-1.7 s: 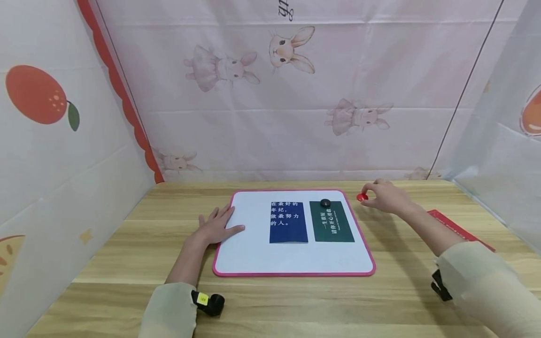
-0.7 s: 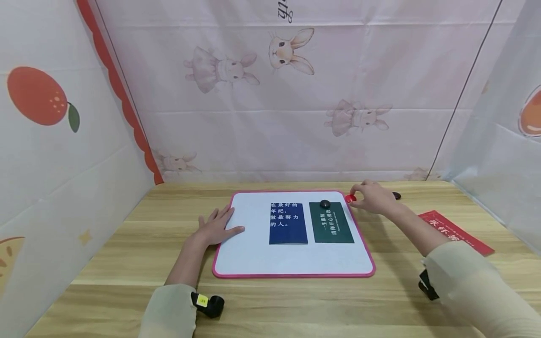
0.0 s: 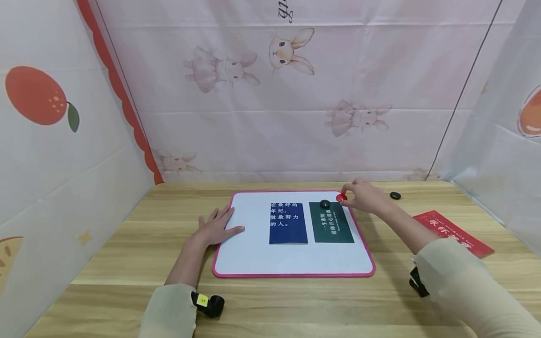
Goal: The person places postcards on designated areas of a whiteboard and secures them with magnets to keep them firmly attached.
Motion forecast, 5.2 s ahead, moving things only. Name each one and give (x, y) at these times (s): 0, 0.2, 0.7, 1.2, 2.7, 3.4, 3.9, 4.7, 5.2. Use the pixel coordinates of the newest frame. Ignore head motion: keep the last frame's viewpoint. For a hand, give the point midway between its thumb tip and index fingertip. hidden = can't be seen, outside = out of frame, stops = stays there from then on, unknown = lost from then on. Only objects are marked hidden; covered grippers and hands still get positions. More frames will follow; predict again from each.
red round magnet: (341, 197) (338, 198) (332, 198) (327, 199) (311, 198) (305, 200) (298, 200) (292, 200) (287, 200)
right hand: (337, 200) (335, 200) (329, 200) (324, 201) (308, 201) (301, 202) (294, 202) (288, 202) (284, 201)

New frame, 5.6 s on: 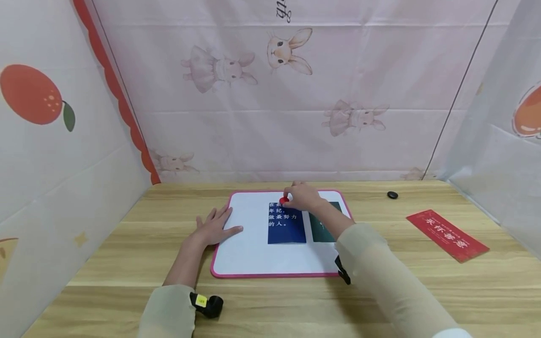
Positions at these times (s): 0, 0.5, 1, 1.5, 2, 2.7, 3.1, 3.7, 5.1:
right hand: (280, 202) (280, 203) (279, 204) (279, 204) (281, 202) (297, 188) (315, 189) (345, 191) (418, 199)

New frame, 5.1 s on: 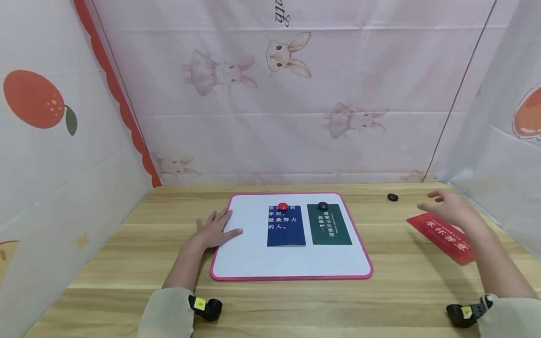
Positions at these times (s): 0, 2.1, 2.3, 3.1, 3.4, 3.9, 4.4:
red postcard: (445, 237) (432, 230) (429, 229) (416, 222) (411, 221) (402, 215) (390, 213)
right hand: (418, 200) (440, 223) (435, 226) (423, 219) (419, 215) (410, 210) (396, 207)

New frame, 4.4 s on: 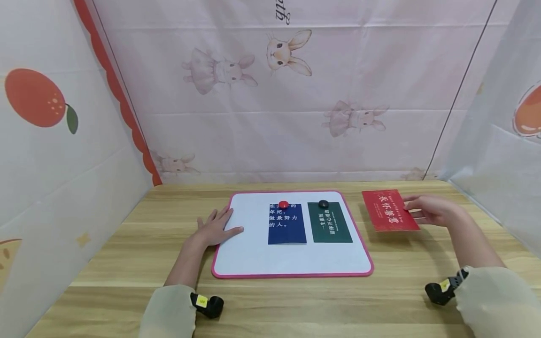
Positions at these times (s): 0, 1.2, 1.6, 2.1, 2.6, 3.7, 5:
red postcard: (391, 210) (368, 207) (362, 206) (353, 205) (343, 204) (321, 205) (294, 206)
right hand: (397, 205) (375, 199) (369, 199) (360, 197) (350, 197) (329, 196) (302, 196)

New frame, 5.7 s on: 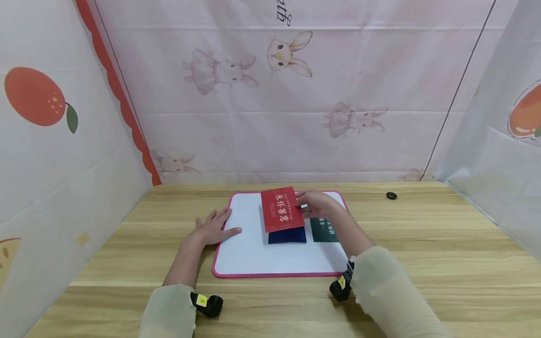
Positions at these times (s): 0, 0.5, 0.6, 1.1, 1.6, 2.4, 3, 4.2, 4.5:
red postcard: (282, 208) (277, 209) (277, 210) (271, 211) (266, 210) (256, 211) (253, 213) (248, 218) (248, 219)
right hand: (288, 199) (284, 200) (283, 201) (277, 202) (274, 201) (266, 205) (263, 206) (261, 212) (260, 213)

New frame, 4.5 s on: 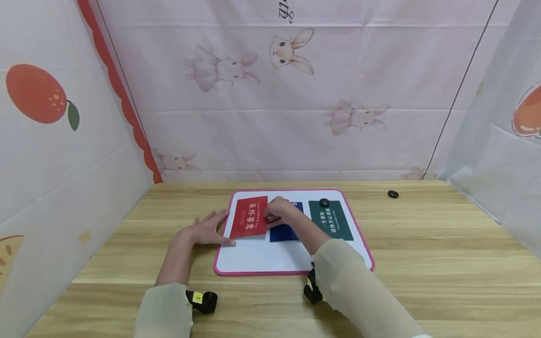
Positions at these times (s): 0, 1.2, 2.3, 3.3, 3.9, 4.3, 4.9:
right hand: (261, 211) (260, 217) (261, 217) (261, 215) (267, 205) (292, 193) (322, 189)

